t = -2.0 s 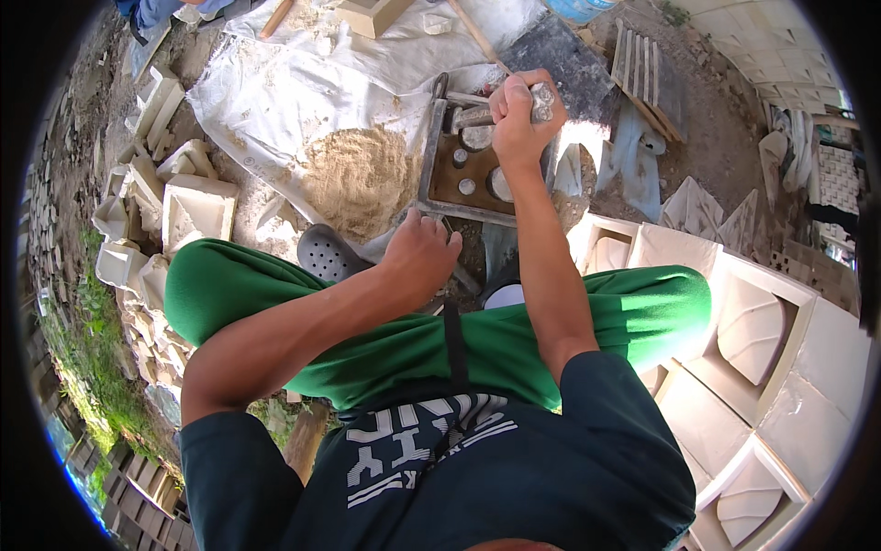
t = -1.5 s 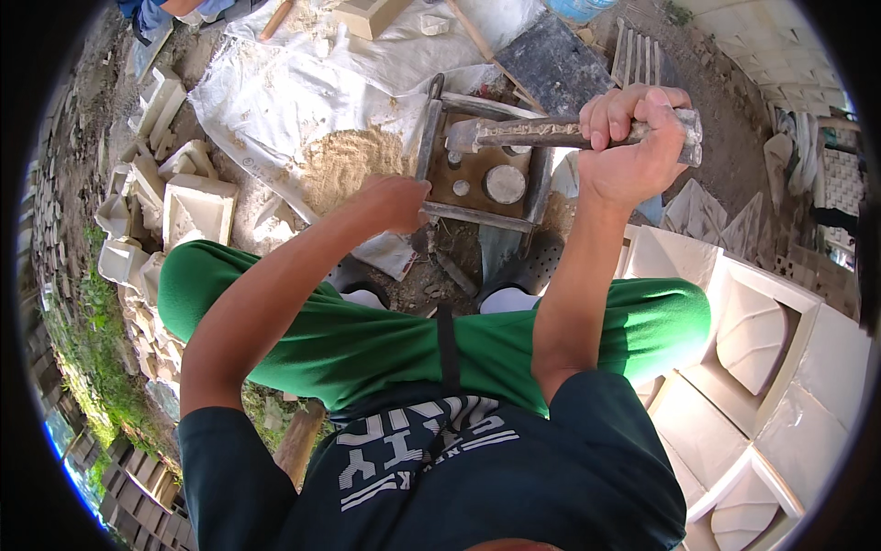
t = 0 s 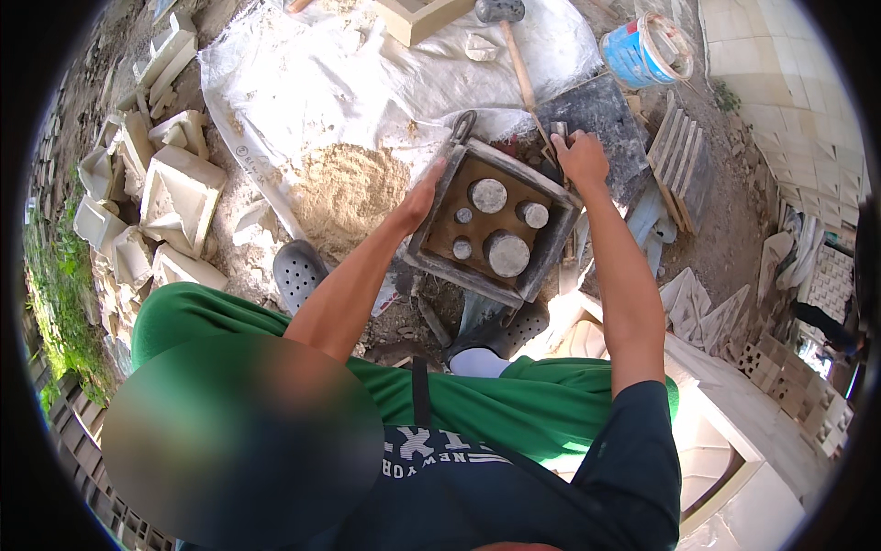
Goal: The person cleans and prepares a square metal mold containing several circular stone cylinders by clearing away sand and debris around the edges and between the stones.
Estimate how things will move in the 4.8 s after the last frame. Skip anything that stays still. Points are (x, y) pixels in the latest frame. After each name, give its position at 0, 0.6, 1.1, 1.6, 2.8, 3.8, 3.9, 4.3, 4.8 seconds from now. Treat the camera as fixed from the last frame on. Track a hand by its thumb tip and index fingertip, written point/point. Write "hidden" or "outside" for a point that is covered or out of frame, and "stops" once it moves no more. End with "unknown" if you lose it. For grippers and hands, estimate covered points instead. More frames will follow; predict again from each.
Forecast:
left hand: (438, 162)/(450, 167) (440, 165)/(441, 166) (446, 171)/(457, 166) (450, 163)/(449, 167) (441, 171)/(438, 167) (441, 171)/(436, 171) (439, 169)/(432, 167) (438, 171)/(430, 168) (443, 180)/(439, 174)
right hand: (559, 131)/(576, 138) (498, 168)/(516, 156) (466, 122)/(480, 139) (463, 126)/(473, 132) (555, 212)/(565, 230) (539, 231)/(545, 237) (538, 231)/(545, 235) (535, 234)/(537, 239) (538, 241)/(538, 245)

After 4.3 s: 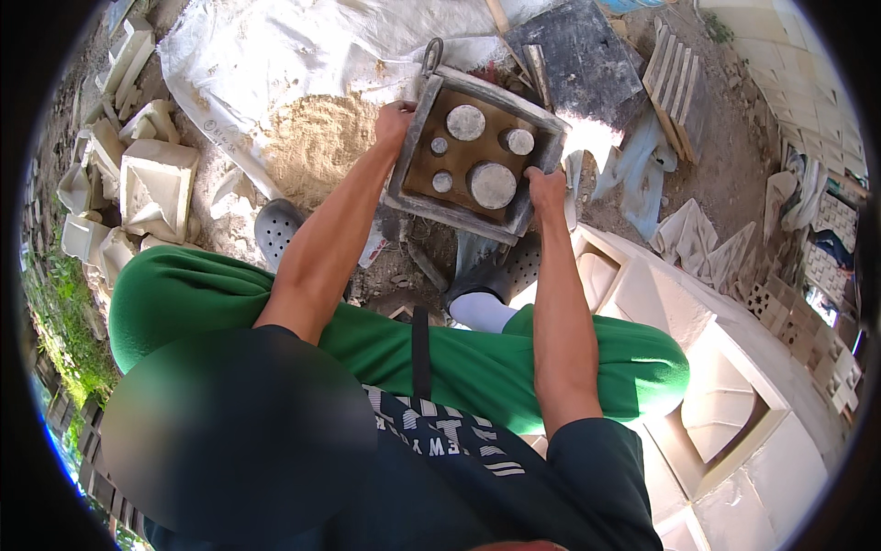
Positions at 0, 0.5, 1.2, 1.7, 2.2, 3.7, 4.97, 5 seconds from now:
square metal mold with cylinders: (475, 154) (478, 162) (483, 153) (473, 155) (493, 165) (471, 158) (484, 159) (484, 159)
left hand: (421, 111)/(413, 110) (427, 119)/(422, 114) (439, 109)/(435, 102) (420, 101)/(420, 106) (439, 101)/(436, 114) (420, 112)/(423, 123) (434, 101)/(428, 124) (435, 101)/(428, 124)
right hand: (529, 165)/(533, 171) (534, 172)/(534, 177) (537, 169)/(537, 174) (529, 170)/(528, 175) (547, 176)/(545, 180) (530, 172)/(534, 180) (478, 142)/(470, 121) (478, 142)/(468, 123)

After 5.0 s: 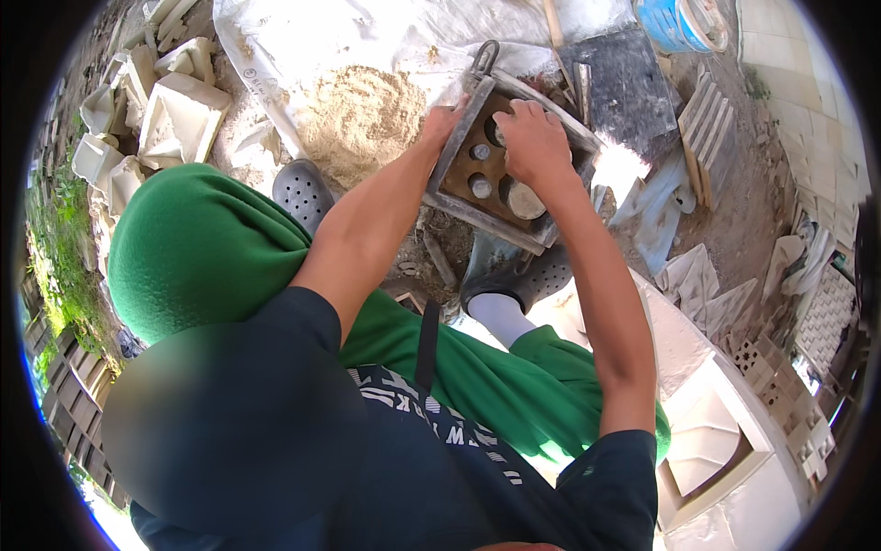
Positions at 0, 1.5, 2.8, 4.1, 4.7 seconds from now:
square metal mold with cylinders: (509, 163) (518, 167) (521, 167) (527, 167) (512, 166)
left hand: (470, 98)/(458, 119) (477, 103)/(463, 131) (441, 123)/(445, 95) (508, 143)/(489, 118) (481, 126)/(469, 135)
right hand: (509, 143)/(504, 123) (501, 176)/(508, 156) (518, 174)/(528, 160) (584, 171)/(591, 175) (573, 160)/(578, 174)

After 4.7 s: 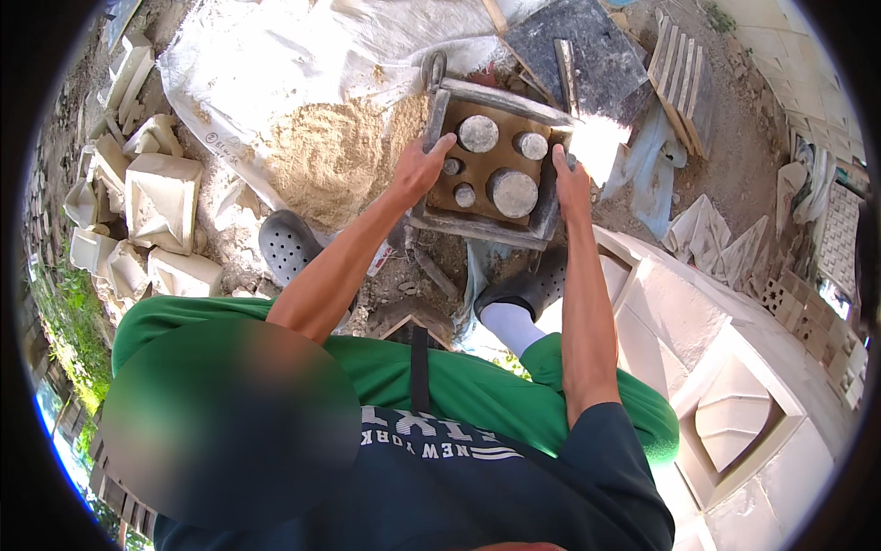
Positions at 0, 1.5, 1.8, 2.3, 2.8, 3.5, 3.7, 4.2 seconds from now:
left hand: (452, 134)/(445, 144) (478, 136)/(447, 118) (481, 139)/(447, 119) (472, 132)/(443, 117) (453, 118)/(454, 122) (448, 99)/(455, 104) (453, 95)/(461, 105) (450, 96)/(448, 99)
right hand: (554, 146)/(565, 158) (444, 57)/(466, 65) (450, 73)/(463, 72) (441, 67)/(450, 72) (460, 67)/(459, 73) (445, 72)/(471, 68) (463, 68)/(471, 78) (452, 69)/(455, 72)

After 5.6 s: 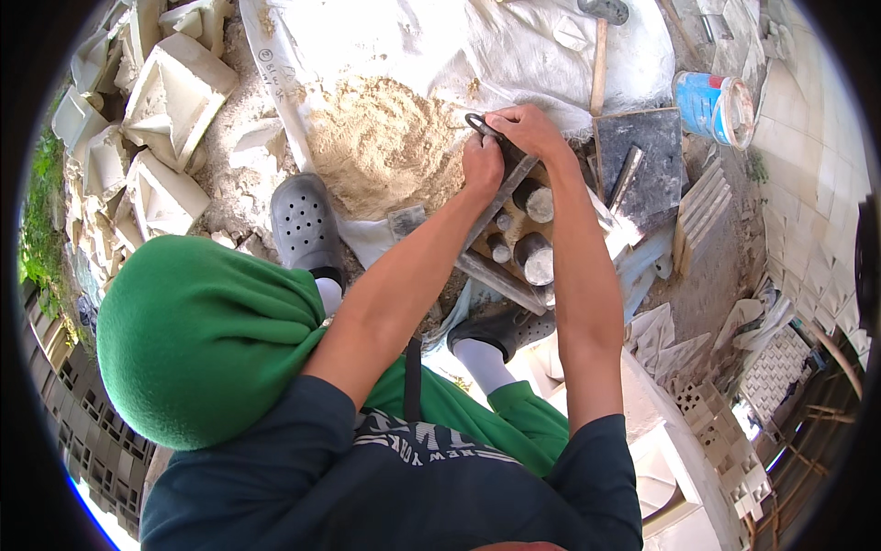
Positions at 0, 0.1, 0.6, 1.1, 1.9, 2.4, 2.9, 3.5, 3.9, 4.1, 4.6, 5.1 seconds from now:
left hand: (492, 134)/(494, 132) (489, 138)/(491, 136) (509, 141)/(506, 136) (510, 149)/(496, 131) (505, 146)/(501, 139) (505, 145)/(499, 139) (518, 149)/(502, 133) (521, 155)/(502, 122) (523, 158)/(510, 134) (522, 156)/(512, 130) (516, 145)/(507, 134) (521, 142)/(508, 132)
right hand: (491, 121)/(494, 120) (493, 120)/(498, 119) (543, 126)/(545, 140) (536, 126)/(532, 130) (531, 133)/(520, 132) (500, 117)/(518, 125) (504, 113)/(514, 110) (513, 105)/(519, 124) (503, 102)/(494, 115) (504, 98)/(496, 109) (505, 101)/(496, 106) (513, 93)/(515, 106)

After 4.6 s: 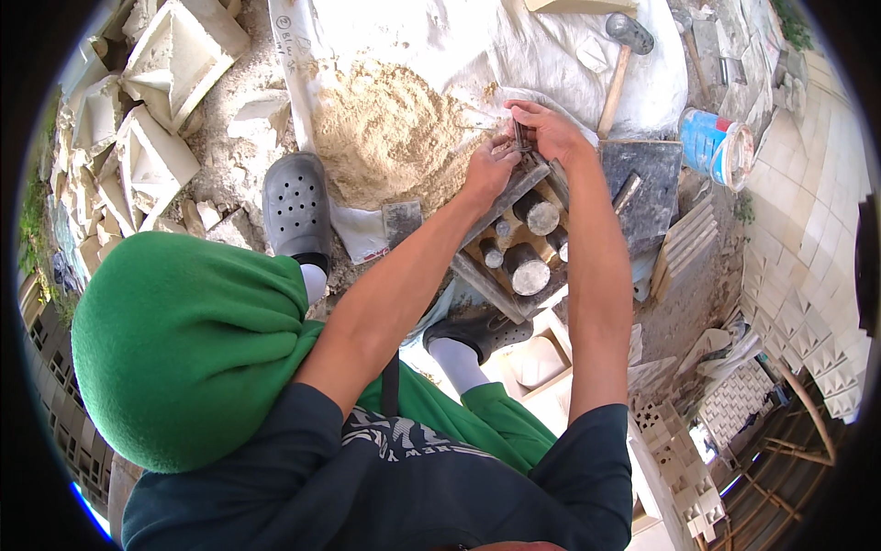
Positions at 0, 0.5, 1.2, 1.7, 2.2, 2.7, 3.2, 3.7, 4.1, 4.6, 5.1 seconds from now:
right hand: (516, 110)/(505, 112) (524, 103)/(523, 115) (494, 113)/(517, 115) (521, 107)/(514, 112) (497, 115)/(524, 116) (531, 109)/(527, 115) (521, 126)/(532, 124) (534, 114)/(525, 119) (516, 115)/(528, 114) (536, 120)/(536, 104) (549, 119)/(554, 136)

